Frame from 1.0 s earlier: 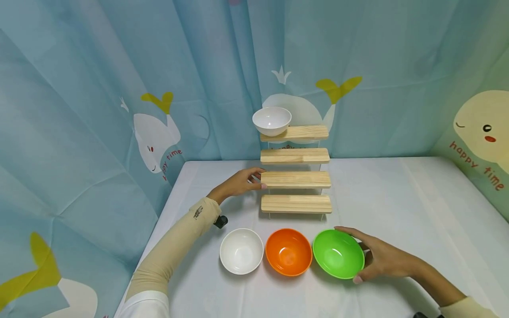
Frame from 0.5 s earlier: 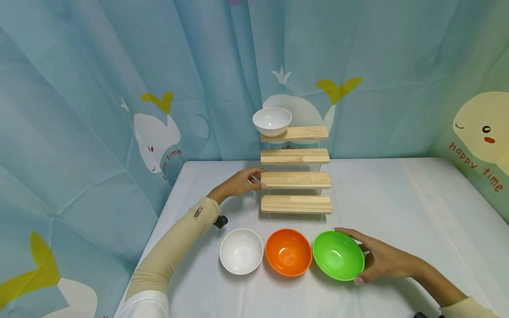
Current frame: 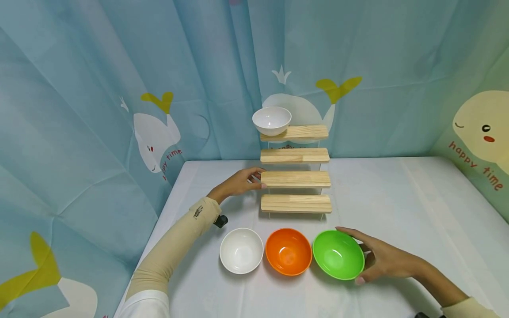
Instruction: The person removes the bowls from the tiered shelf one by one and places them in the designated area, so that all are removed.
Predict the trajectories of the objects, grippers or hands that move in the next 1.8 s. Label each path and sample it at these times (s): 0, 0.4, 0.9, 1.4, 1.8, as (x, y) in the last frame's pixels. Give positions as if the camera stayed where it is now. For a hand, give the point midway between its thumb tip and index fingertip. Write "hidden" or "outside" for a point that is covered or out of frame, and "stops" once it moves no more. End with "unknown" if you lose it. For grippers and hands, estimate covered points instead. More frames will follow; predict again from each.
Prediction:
right hand: (357, 252) (365, 238) (376, 186) (340, 148) (314, 123)

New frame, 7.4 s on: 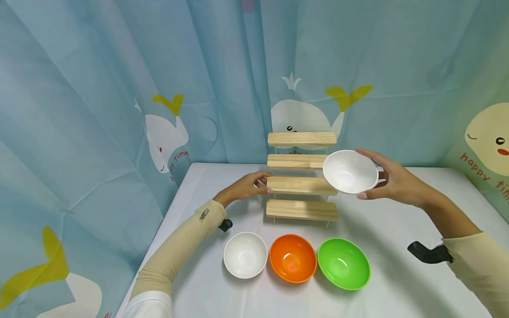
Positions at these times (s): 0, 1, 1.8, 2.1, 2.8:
white bowl: (350, 171) (379, 212) (398, 246) (401, 257) (399, 266)
right hand: (368, 172) (398, 213) (419, 245) (420, 255) (423, 262)

